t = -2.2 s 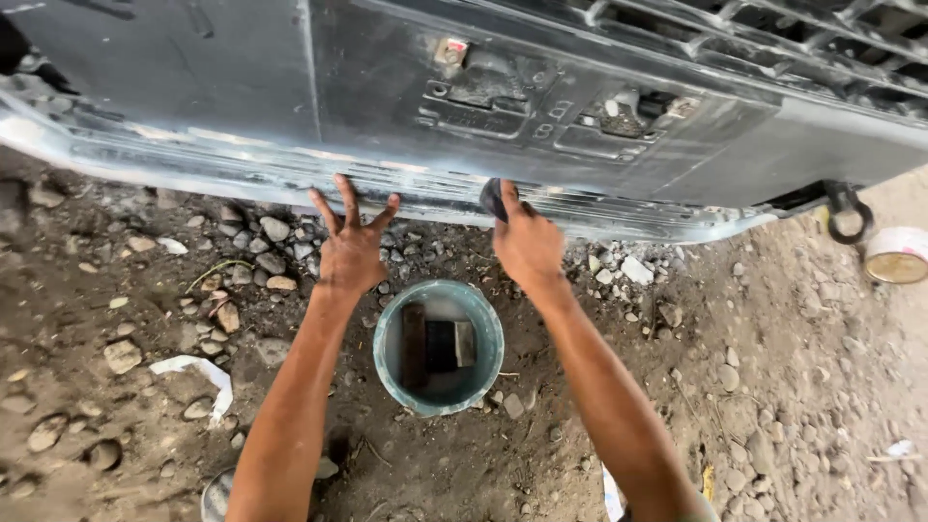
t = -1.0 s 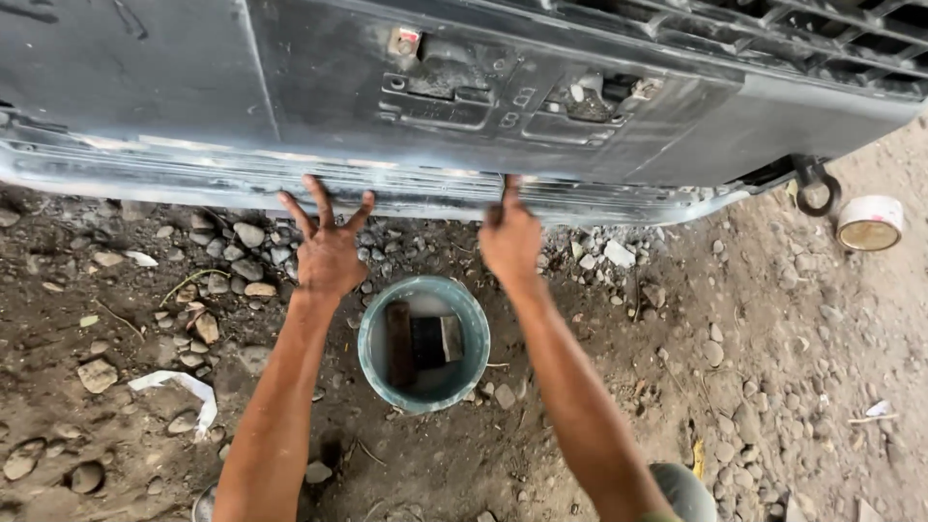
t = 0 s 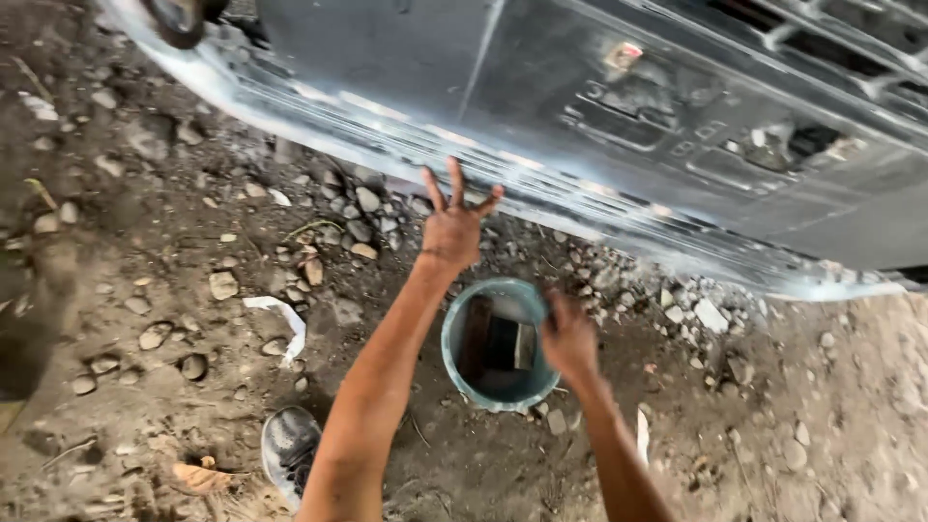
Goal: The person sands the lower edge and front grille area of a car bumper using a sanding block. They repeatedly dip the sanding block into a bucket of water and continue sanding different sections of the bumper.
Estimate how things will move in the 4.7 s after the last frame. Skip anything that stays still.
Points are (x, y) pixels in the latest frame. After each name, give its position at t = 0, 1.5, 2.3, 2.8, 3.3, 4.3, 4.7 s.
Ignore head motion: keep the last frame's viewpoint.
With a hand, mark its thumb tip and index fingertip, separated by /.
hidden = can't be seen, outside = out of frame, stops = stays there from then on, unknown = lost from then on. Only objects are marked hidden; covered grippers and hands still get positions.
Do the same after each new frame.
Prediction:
dark grey sanding block: (550, 312) (529, 337) (485, 137) (462, 34) outside (466, 53) outside
left hand: (462, 248)/(499, 189) (450, 238)/(500, 193) (459, 239)/(496, 197) (453, 239)/(498, 193) (461, 239)/(493, 197) (462, 242)/(494, 205) (472, 252)/(478, 198)
right hand: (548, 319)/(552, 292) (521, 343)/(522, 326) (506, 177)/(483, 133) (478, 93)/(457, 26) (374, 28)/outside (473, 85)/(450, 12) (365, 24)/outside

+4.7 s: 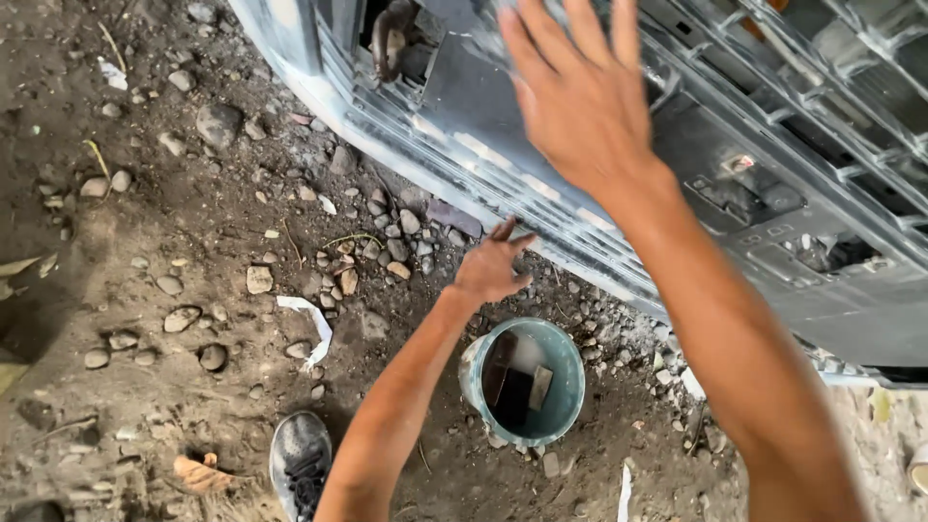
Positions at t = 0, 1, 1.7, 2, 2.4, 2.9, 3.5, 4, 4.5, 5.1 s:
dark grey sanding block: (500, 32) (572, 102) (609, 124) (516, 98) (460, 86) (501, 126) (557, 178) (488, 144) (465, 51) outside
left hand: (517, 284)/(532, 235) (611, 110)/(540, 66) (645, 135)/(576, 99) (566, 101)/(494, 78) (524, 100)/(460, 82) (544, 123)/(477, 108) (589, 183)/(529, 156) (548, 161)/(490, 139) (542, 89)/(473, 52) outside
right hand: (518, 79)/(510, 15) (752, 173)/(795, 158) (740, 162)/(786, 151) (748, 166)/(793, 154) (755, 160)/(804, 147) (778, 157)/(801, 153) (793, 155)/(809, 158) (797, 165)/(815, 165) (797, 161)/(812, 161) (789, 150)/(802, 155)

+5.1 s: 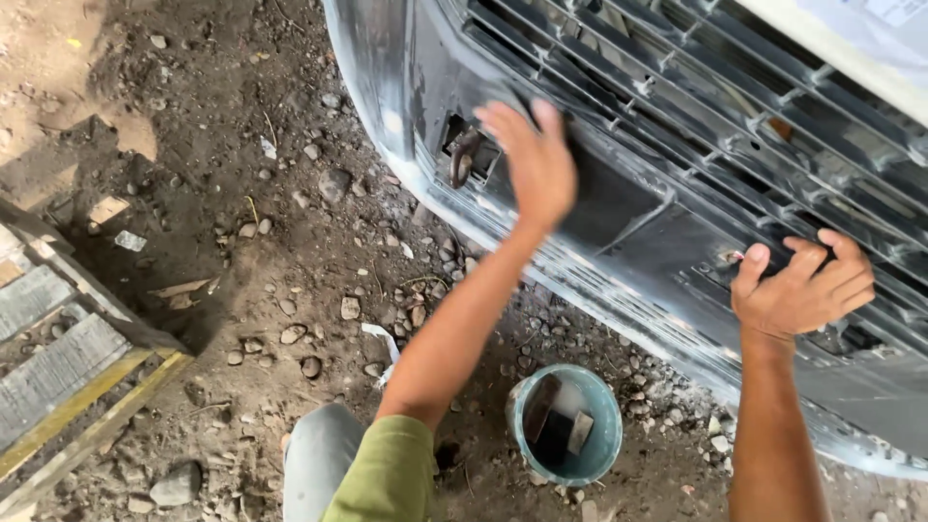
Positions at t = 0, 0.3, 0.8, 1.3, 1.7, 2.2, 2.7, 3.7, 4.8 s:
dark grey sanding block: (510, 123) (525, 132) (484, 84) (493, 90) (504, 102) (592, 170) (635, 201) (580, 261) (571, 162)
left hand: (552, 114)/(499, 108) (544, 119)/(500, 120) (527, 93)/(478, 60) (536, 115)/(504, 65) (553, 127)/(526, 77) (611, 198)/(619, 149) (626, 213)/(649, 176) (600, 293)/(618, 258) (611, 183)/(586, 132)
right hand: (768, 253)/(791, 257) (766, 253)/(787, 256) (766, 251)/(788, 259) (768, 247)/(793, 256) (776, 252)/(803, 258) (784, 261)/(813, 270) (784, 260)/(813, 265) (780, 266)/(810, 274) (779, 272)/(806, 271)

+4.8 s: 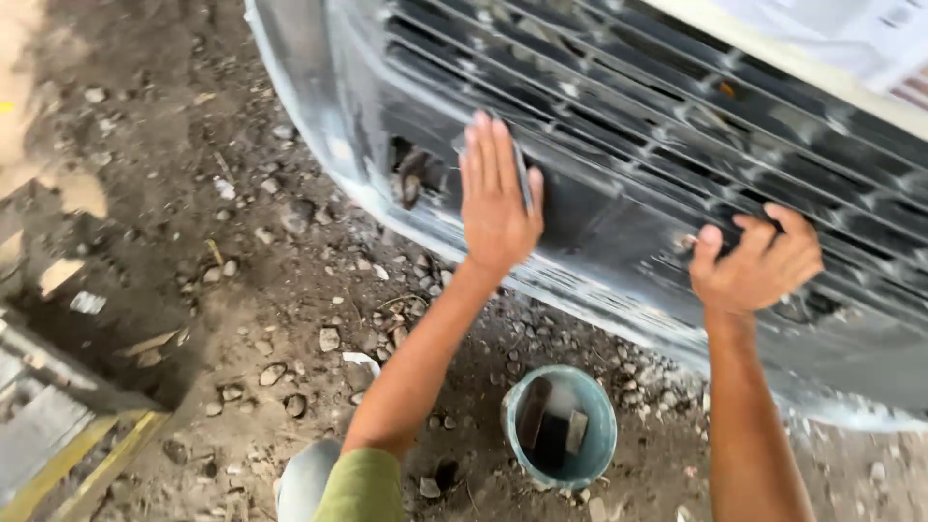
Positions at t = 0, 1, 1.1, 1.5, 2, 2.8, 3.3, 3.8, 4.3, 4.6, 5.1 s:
dark grey sanding block: (494, 155) (359, 61) (363, 121) (353, 132) (361, 150) (371, 114) (359, 131) (372, 158) (377, 95) (369, 161) (443, 209)
left hand: (538, 171)/(504, 123) (377, 68)/(347, 32) (371, 115)/(351, 84) (363, 116)/(339, 90) (368, 128)/(345, 103) (383, 109)/(364, 73) (370, 118)/(347, 92) (381, 155)/(366, 118) (393, 133)/(382, 84) (379, 173)/(360, 144) (460, 211)/(432, 188)

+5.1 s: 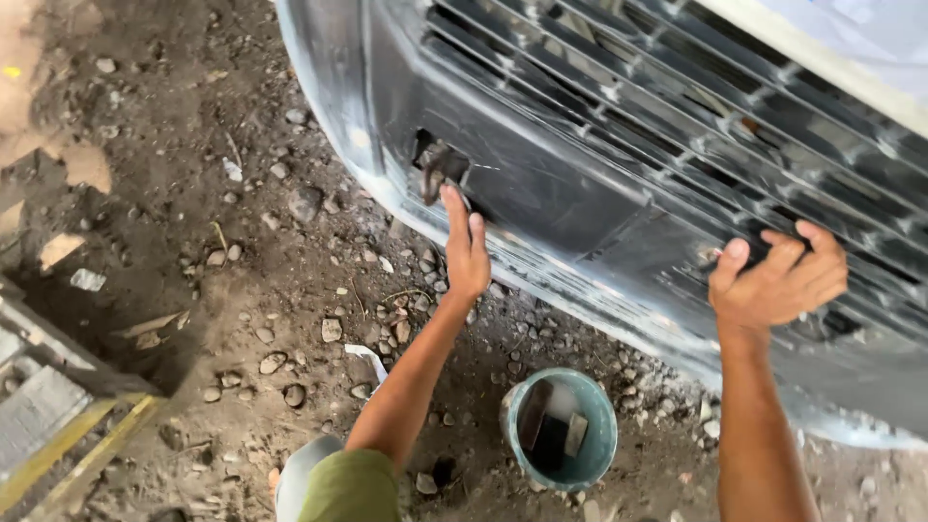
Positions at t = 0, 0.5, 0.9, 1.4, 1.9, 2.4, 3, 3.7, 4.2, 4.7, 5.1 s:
dark grey sanding block: (460, 207) (480, 197) (516, 310) (455, 446) (479, 480) (618, 513) (858, 334) (800, 326) (800, 330) outside (878, 352)
left hand: (477, 211)/(450, 185) (516, 207)/(474, 185) (535, 314)/(517, 273) (465, 451)/(460, 415) (488, 475)/(478, 452) outside/(645, 509) (599, 208)/(613, 138) (595, 213)/(611, 139) (589, 212)/(604, 139) (595, 212)/(612, 141) (595, 212)/(611, 140)
right hand: (750, 242)/(772, 242) (746, 237)/(771, 237) (744, 245)/(780, 242) outside/(598, 501) outside (610, 521)/(617, 495) (841, 349)/(878, 307) (855, 354)/(876, 322) (799, 330)/(841, 299) outside (847, 371)/(874, 320)

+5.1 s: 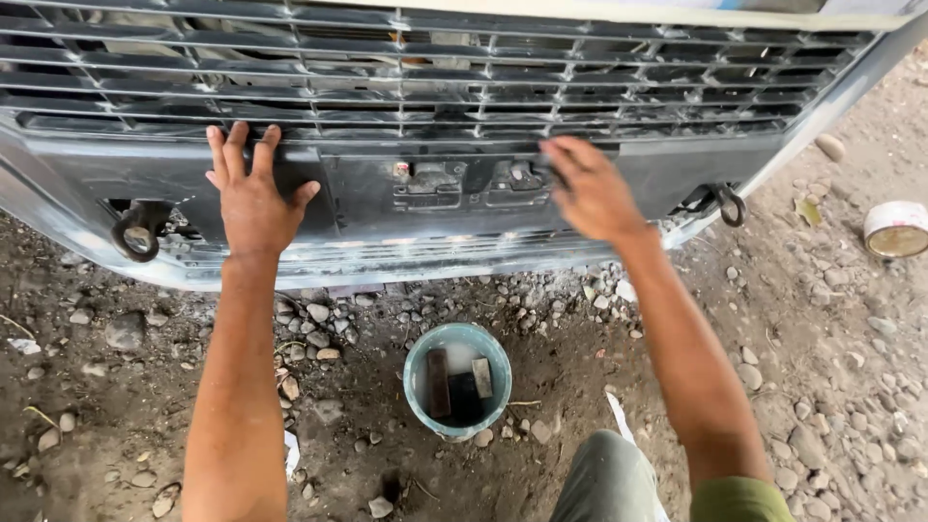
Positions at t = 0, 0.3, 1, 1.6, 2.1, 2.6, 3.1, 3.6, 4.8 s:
dark grey sanding block: (558, 164) (416, 166) (404, 159) (518, 159) (578, 162) (540, 222) (502, 289) (469, 365) (603, 150)
right hand: (552, 189)/(543, 144) (435, 193)/(423, 157) (402, 168)/(387, 153) (514, 157)/(500, 154) (562, 180)/(567, 165) (522, 228)/(555, 196) (496, 290)/(496, 273) (472, 375)/(476, 363) (568, 164)/(609, 138)

